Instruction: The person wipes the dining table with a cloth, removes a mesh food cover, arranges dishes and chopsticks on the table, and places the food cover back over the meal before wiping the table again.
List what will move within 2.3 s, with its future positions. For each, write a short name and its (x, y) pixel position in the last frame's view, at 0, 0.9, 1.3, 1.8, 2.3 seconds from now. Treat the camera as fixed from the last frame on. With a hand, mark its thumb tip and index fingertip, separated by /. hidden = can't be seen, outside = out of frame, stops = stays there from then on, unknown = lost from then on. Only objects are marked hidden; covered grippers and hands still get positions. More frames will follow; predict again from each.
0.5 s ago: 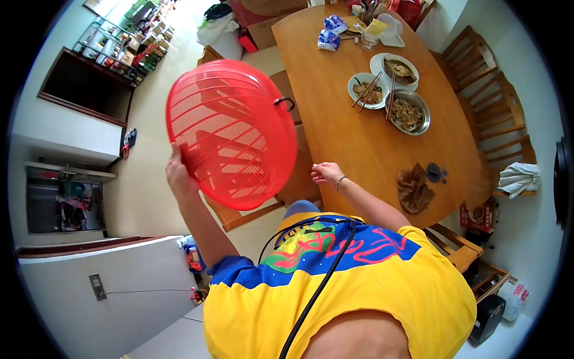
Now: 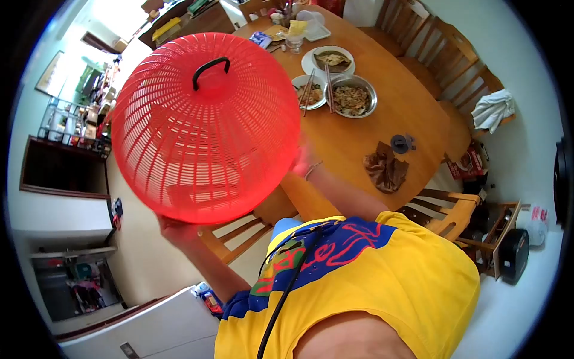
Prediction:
red mesh food cover: (206, 126) (335, 79) (332, 78) (332, 84) (337, 87)
left hand: (158, 207)/(163, 191) (275, 108)/(278, 105) (277, 106)/(279, 104) (279, 107)/(284, 107) (358, 160)/(363, 152)
right hand: (296, 129)/(275, 133) (396, 101)/(384, 93) (390, 99)/(377, 94) (384, 106)/(381, 108) (384, 169)/(389, 159)

